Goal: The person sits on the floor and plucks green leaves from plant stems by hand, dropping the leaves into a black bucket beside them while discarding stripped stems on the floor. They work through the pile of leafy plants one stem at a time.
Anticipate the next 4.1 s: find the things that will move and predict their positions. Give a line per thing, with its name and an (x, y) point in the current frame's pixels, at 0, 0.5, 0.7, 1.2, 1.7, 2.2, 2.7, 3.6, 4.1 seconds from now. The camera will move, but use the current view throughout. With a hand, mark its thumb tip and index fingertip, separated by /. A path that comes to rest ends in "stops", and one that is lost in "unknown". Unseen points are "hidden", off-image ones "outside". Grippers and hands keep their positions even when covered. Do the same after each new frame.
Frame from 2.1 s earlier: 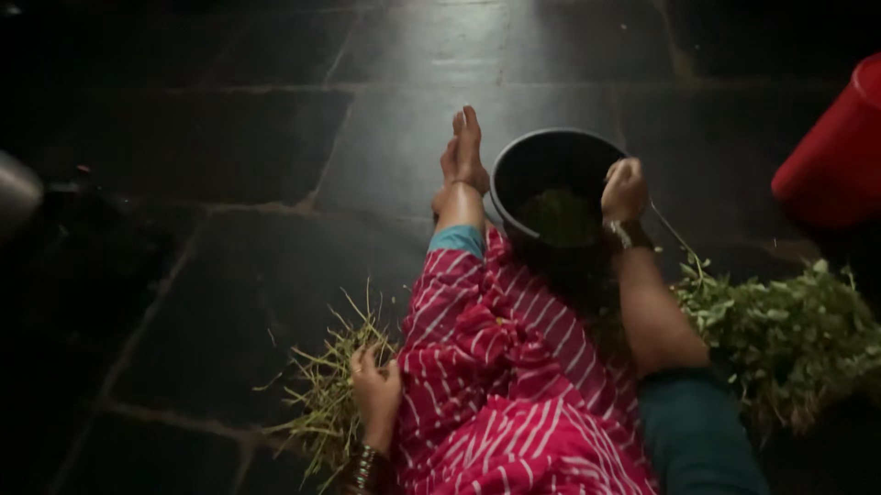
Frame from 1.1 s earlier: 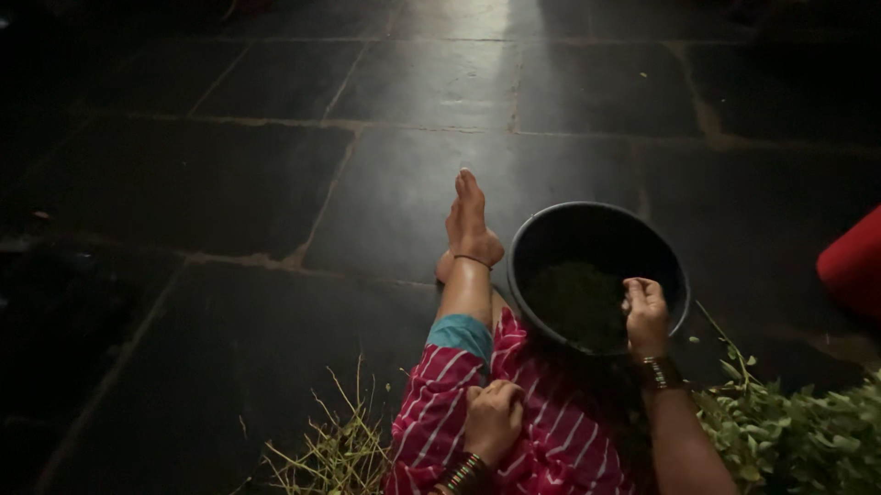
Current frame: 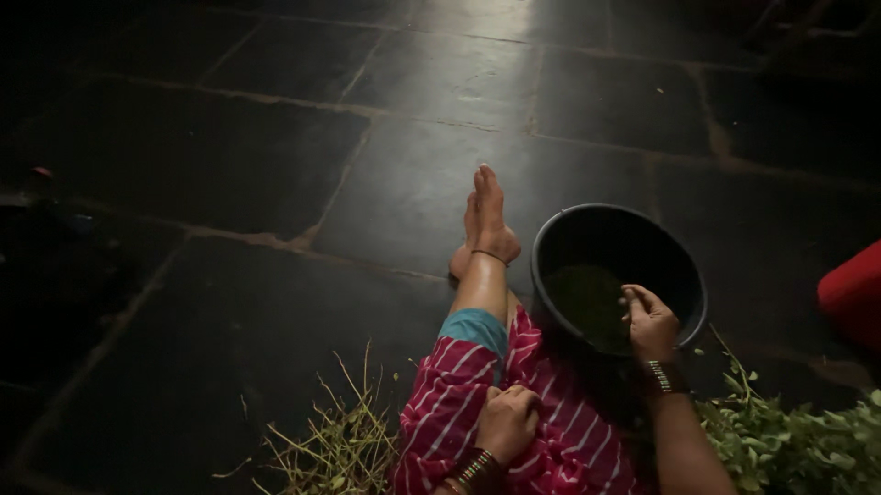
leafy green stem: hidden hidden hidden hidden hidden hidden (785, 463) (606, 483) (487, 412)
left hand: (535, 410)/(537, 406) (538, 404)/(538, 399) (541, 401)/(540, 397) (542, 395)/(544, 389) (506, 384)/(510, 375) (513, 389)/(519, 373) (520, 450)/(526, 413) (590, 485)/(589, 473) (460, 371)/(464, 359)
right hand: (626, 288)/(623, 283) (641, 272)/(641, 264) (638, 274)/(638, 269) (576, 344)/(565, 329) outside outside (791, 478)/(785, 473) (626, 492)/(612, 475) (602, 471)/(595, 449)

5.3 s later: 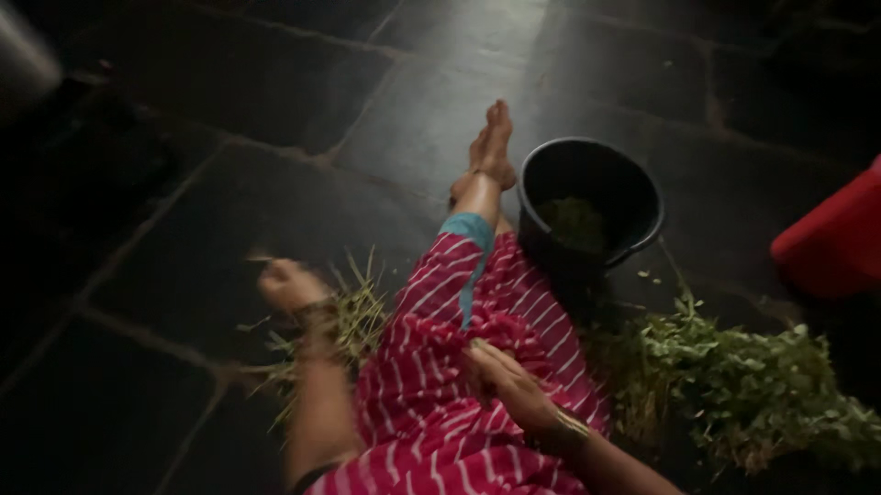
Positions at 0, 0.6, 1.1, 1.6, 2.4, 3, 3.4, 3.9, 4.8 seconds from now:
small leafy sprig: (504, 361) (504, 361) (504, 361) (504, 361) (511, 340) (487, 334) (331, 244) hidden hidden
left hand: (275, 256)/(278, 259) (368, 319)/(359, 309) (385, 328)/(383, 322) (457, 325)/(456, 320) (518, 327)/(523, 321) (483, 300)/(487, 301) (326, 240)/(358, 265) (358, 319)/(341, 308) (461, 317)/(458, 302)
right hand: (486, 346)/(480, 372) (635, 175)/(621, 181) (634, 171)/(636, 167) (546, 378)/(552, 371) (552, 335)/(543, 314) (498, 320)/(486, 326) (491, 348)/(491, 367) (591, 276)/(574, 290) (628, 259)/(613, 261)

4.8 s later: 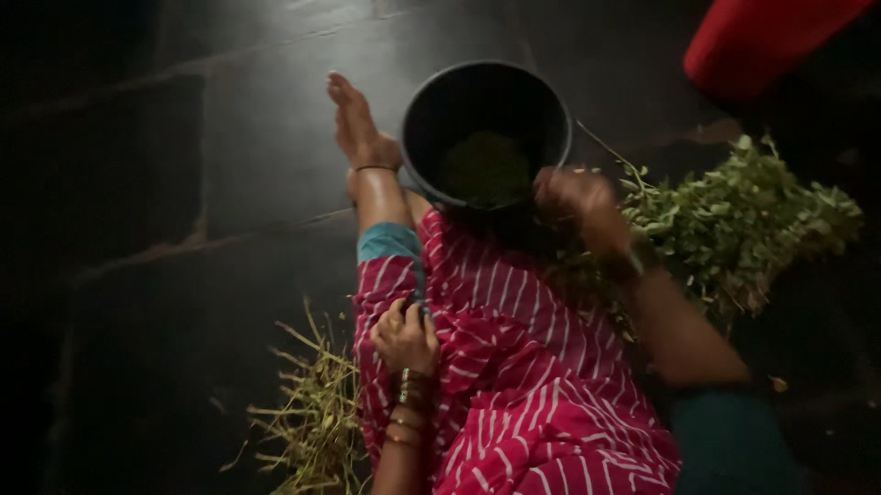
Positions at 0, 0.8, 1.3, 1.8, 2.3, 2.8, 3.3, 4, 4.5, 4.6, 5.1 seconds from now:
leafy green stem: hidden hidden hidden (567, 253) (530, 324) (473, 327) (245, 349) hidden hidden hidden hidden
leafy green stem: hidden hidden hidden hidden hidden hidden hidden hidden hidden (641, 260) (548, 258)
left hand: (426, 316)/(414, 304) (421, 324)/(411, 318) (421, 317)/(411, 307) (483, 331)/(476, 323) (532, 341)/(519, 321) (471, 315)/(468, 305) (262, 350)/(254, 353) (332, 382)/(329, 381) (381, 365)/(340, 352) (384, 367)/(348, 352) (557, 352)/(570, 329)
right hand: (553, 186)/(539, 193) (641, 290)/(650, 288) (634, 279)/(641, 276) (621, 284)/(610, 278) (568, 336)/(551, 314) (487, 323)/(470, 333) (526, 259)/(520, 285) (669, 252)/(669, 264) (640, 287)/(645, 288) (653, 280)/(654, 277) (591, 324)/(582, 320)

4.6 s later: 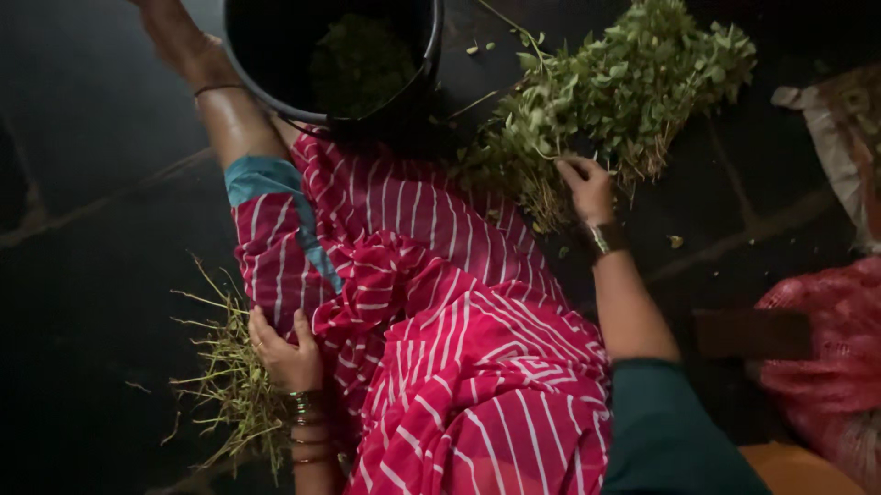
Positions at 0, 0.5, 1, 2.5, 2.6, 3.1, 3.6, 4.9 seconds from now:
leafy green stem: (546, 143) (435, 164) (419, 290) (210, 269) (116, 359) hidden hidden hidden
short leafy sprig tip: hidden hidden hidden hidden (380, 310) (381, 306) (369, 289) (401, 279)
left hand: (297, 311)/(254, 305) (448, 267)/(454, 241) (409, 273)/(413, 258) (223, 259)/(214, 255) (138, 328)/(140, 334) (346, 309)/(338, 286) (346, 268)/(347, 272) (374, 294)/(369, 291)
right hand: (559, 162)/(560, 159) (490, 226)/(482, 223) (453, 280)/(446, 286) (347, 287)/(360, 302) (396, 313)/(410, 328) (395, 285)/(395, 303) (371, 281)/(374, 301) (448, 223)/(450, 244)

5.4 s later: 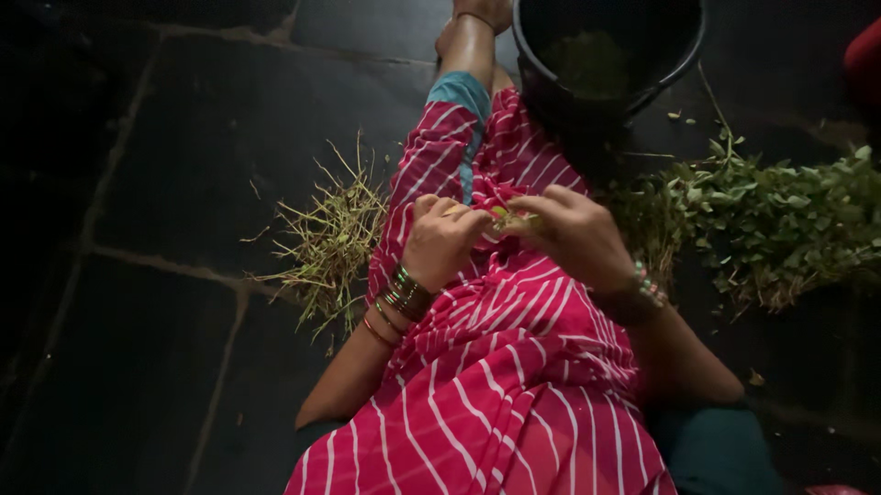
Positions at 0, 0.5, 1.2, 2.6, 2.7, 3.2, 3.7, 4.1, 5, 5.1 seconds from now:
short leafy sprig tip: (507, 217) (492, 245) (481, 203) hidden hidden hidden hidden hidden hidden hidden
long leafy stem with brown root: hidden hidden hidden hidden hidden (707, 187) (570, 214) (520, 217) (496, 198) (494, 185)
left hand: (488, 231)/(486, 218) (487, 213)/(485, 207) (475, 154)/(477, 156) (432, 222)/(420, 226) (436, 224)/(425, 228) (486, 221)/(479, 218) (565, 207)/(568, 193) (512, 170)/(519, 169) (486, 132)/(493, 151) (485, 123)/(493, 141)
right hand: (515, 231)/(517, 204) (488, 230)/(485, 229) (485, 182)/(470, 186) (660, 255)/(674, 262) (651, 254)/(665, 260) (689, 246)/(680, 244) (628, 255)/(598, 265) (575, 199)/(545, 201) (502, 180)/(488, 186) (502, 190)/(495, 199)

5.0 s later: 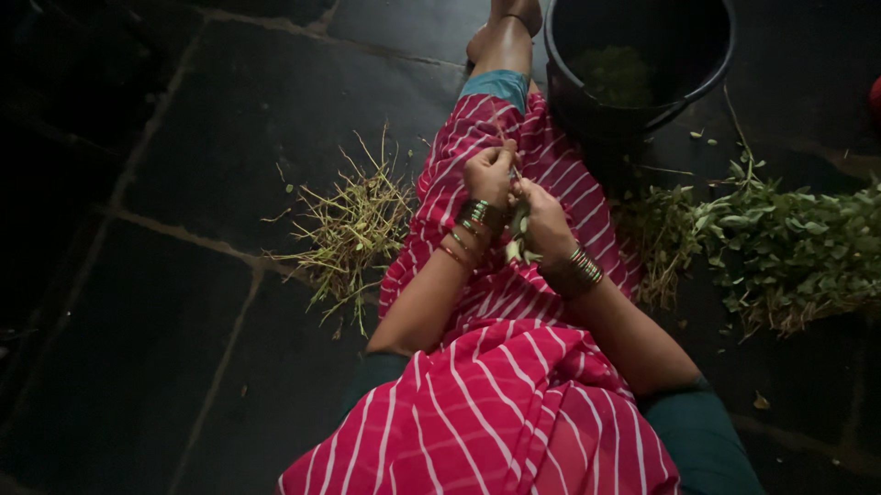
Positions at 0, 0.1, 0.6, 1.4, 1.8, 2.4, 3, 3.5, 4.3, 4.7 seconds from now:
long leafy stem with brown root: (516, 199) (515, 187) (554, 93) (622, 15) (629, 43) (630, 66) (626, 56) (576, 53) (588, 55) (590, 59)
left hand: (513, 134)/(518, 154) (512, 125)/(518, 144) (535, 64)/(545, 70) outside outside outside (630, 40)/(626, 43) (584, 9)/(581, 19) (595, 25)/(594, 39) (592, 11)/(599, 28)
right hand: (523, 182)/(509, 186) (522, 192)/(515, 200) (582, 143)/(577, 135) outside (634, 33)/(627, 37) (637, 60)/(630, 65) (631, 55)/(631, 49) (599, 72)/(600, 83) (600, 70)/(602, 74) (652, 54)/(649, 50)

